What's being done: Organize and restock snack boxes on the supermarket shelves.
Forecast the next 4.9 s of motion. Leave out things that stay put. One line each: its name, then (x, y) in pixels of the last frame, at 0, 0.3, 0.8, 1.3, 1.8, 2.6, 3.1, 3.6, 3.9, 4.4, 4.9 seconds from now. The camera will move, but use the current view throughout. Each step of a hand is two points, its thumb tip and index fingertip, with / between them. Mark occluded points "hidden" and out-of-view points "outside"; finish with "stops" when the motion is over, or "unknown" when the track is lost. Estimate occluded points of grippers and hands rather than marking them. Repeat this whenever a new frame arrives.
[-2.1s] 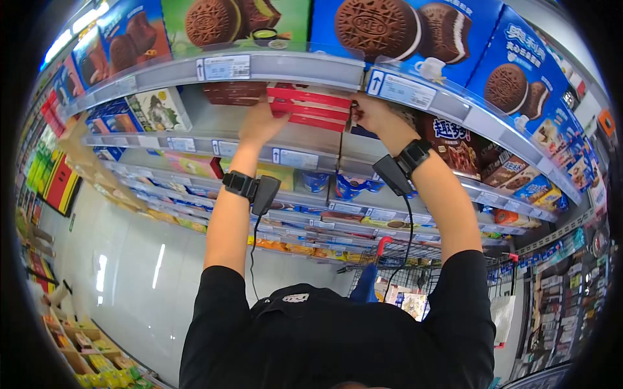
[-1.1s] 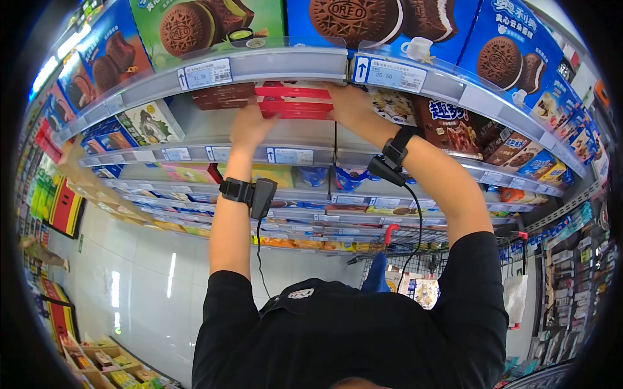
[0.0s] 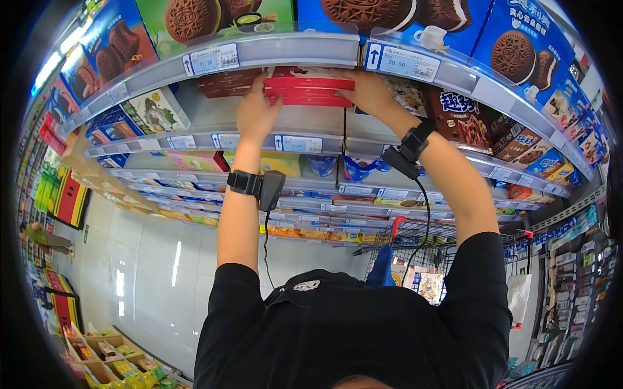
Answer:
brown Chips Ahoy box: (459, 119) (459, 119) (459, 119) (459, 119) (459, 119) (462, 121) (472, 123) (478, 125) (483, 141) (458, 250) (423, 286)
left hand: (279, 97)/(266, 74) (281, 98)/(264, 74) (281, 97)/(265, 73) (280, 97)/(264, 72) (278, 97)/(265, 74) (432, 134)/(420, 119) (445, 126)/(437, 127) (457, 105)/(451, 102) (455, 129)/(450, 124) (447, 258)/(441, 246) (411, 286)/(410, 287)
right hand: (339, 92)/(333, 72) (340, 97)/(333, 76) (341, 77)/(337, 74) (338, 76)/(336, 73) (338, 82)/(334, 79) (467, 129)/(479, 118) (474, 140)/(486, 128) (491, 144)/(502, 132) (510, 164)/(511, 148) (478, 261)/(481, 245) (439, 288)/(445, 280)

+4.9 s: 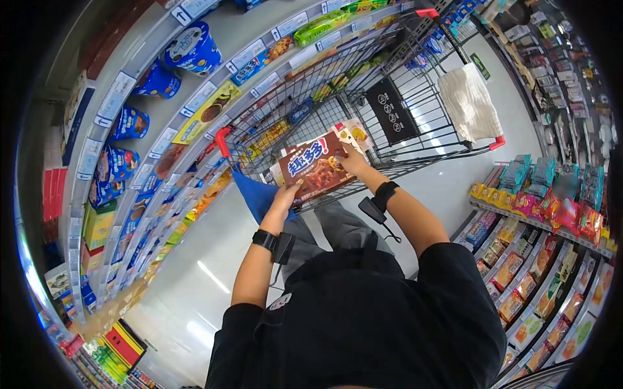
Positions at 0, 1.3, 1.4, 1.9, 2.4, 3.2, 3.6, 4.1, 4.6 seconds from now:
brown Chips Ahoy box: (316, 167) (271, 187) stops
stack of dark brown cookie boxes: (105, 34) (105, 34) (105, 34) (105, 34) (125, 33) (135, 27) (143, 21) (133, 26) (134, 24)
left hand: (296, 183)/(301, 181) (250, 156)/(248, 147) (208, 150)/(208, 139) (57, 118)/(53, 112) (88, 81)/(68, 74) (92, 87)/(71, 76) (99, 70)/(96, 60) (80, 74)/(83, 74) (85, 70)/(71, 61)
right hand: (336, 158)/(340, 140) (267, 134)/(268, 128) (231, 119)/(231, 109) (86, 68)/(85, 58) (95, 25)/(100, 7) (114, 3)/outside (113, 2)/outside (110, 1)/outside (104, 7)/outside

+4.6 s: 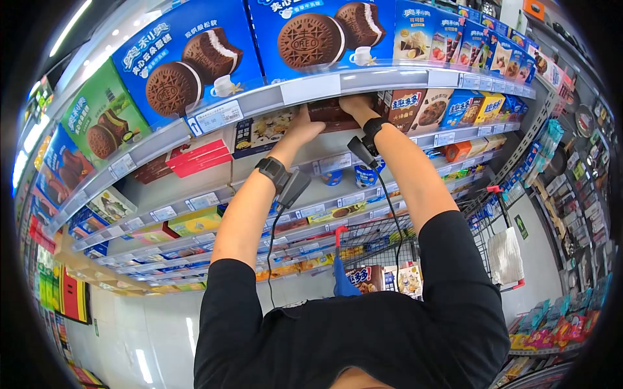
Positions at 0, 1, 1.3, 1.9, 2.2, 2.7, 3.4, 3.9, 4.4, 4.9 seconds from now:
left hand: (322, 124)/(303, 102) (317, 113)/(302, 104) (316, 108)/(299, 102) (310, 104)/(301, 95) (305, 104)/(301, 99) (303, 102)/(304, 104) (302, 103)/(303, 109) (288, 105)/(297, 113) (288, 108)/(289, 108) (293, 107)/(294, 105)
right hand: (341, 91)/(345, 81) (334, 129)/(337, 103) (336, 128)/(337, 104) (320, 94)/(323, 82) (328, 94)/(333, 84) (331, 92)/(337, 82) (335, 89)/(342, 79) (338, 85)/(345, 75) stops

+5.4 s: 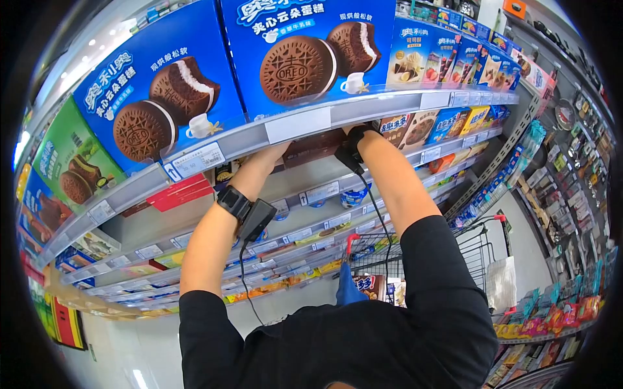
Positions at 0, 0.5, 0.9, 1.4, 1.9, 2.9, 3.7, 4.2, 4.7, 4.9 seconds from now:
wire shopping cart: (428, 267) (428, 267) (428, 267) (428, 267) (428, 267) (485, 273) (481, 271) (482, 269) (473, 259) (473, 259)
left hand: (292, 136)/(292, 128) (302, 162)/(293, 140) (301, 166)/(292, 138) (301, 170)/(290, 140) (352, 299)/(365, 278) (379, 314)/(378, 311) (424, 314)/(423, 306) (428, 306)/(436, 293) (440, 263)/(444, 252) (415, 203)/(416, 192)
right hand: (323, 110)/(329, 96) (319, 115)/(324, 100) (316, 126)/(326, 112) (313, 141)/(321, 129) (385, 291)/(392, 282) (427, 315)/(430, 314) (537, 317)/(547, 308) unknown

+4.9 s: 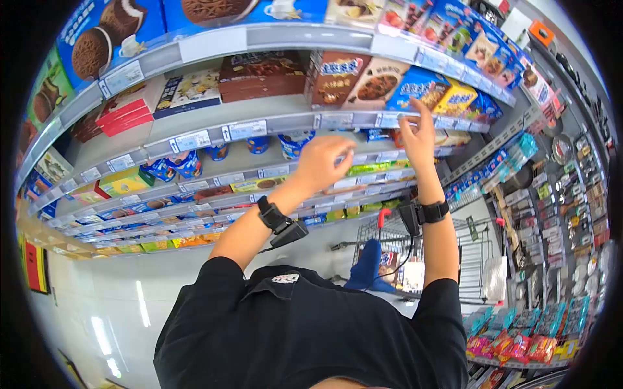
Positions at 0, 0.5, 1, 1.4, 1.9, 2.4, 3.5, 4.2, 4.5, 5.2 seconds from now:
brown and cream cookie box: (356, 82) (362, 81) (361, 79) (361, 81) (360, 82) (366, 82) (402, 156) (414, 257) (409, 258) (387, 247)
left hand: (348, 161)/(353, 147) (331, 98)/(309, 63) (333, 100)/(308, 62) (333, 102)/(309, 63) (334, 104)/(311, 63) (331, 102)/(317, 65) (377, 155)/(377, 130) (413, 244)/(408, 237) (401, 250)/(400, 251) (375, 247)/(375, 247)
right hand: (399, 121)/(410, 103) (397, 71)/(408, 63) (401, 60)/(403, 61) (402, 59)/(403, 61) (402, 61)/(401, 62) (416, 69)/(412, 67) (455, 170)/(450, 154) (427, 265)/(422, 269) (423, 259)/(420, 266) (403, 247)/(401, 246)

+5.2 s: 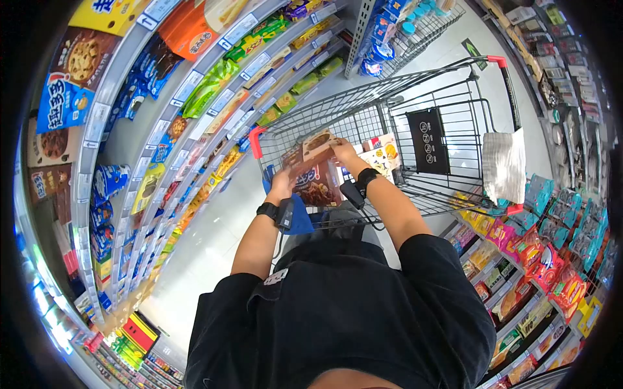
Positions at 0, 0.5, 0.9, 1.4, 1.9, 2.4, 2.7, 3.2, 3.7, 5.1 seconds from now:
wire shopping cart: (391, 148) (391, 148) (391, 152) (390, 172) (370, 171) (258, 234) stops
left hand: (288, 167)/(291, 163) (287, 194)/(268, 174) (289, 224)/(270, 211) (291, 223)/(278, 211) (285, 197)/(272, 184) (238, 196)/(242, 192) (130, 226)/(129, 221) (107, 216)/(97, 212) (110, 216)/(100, 210) (121, 250)/(109, 244)
right hand: (330, 146)/(334, 140) (316, 191)/(318, 180) (316, 242)/(316, 225) (317, 241)/(310, 216) (312, 219)/(308, 203) (188, 196)/(189, 179) (116, 236)/(102, 230) (97, 218)/(85, 206) (98, 217)/(89, 206) (103, 217)/(88, 202)

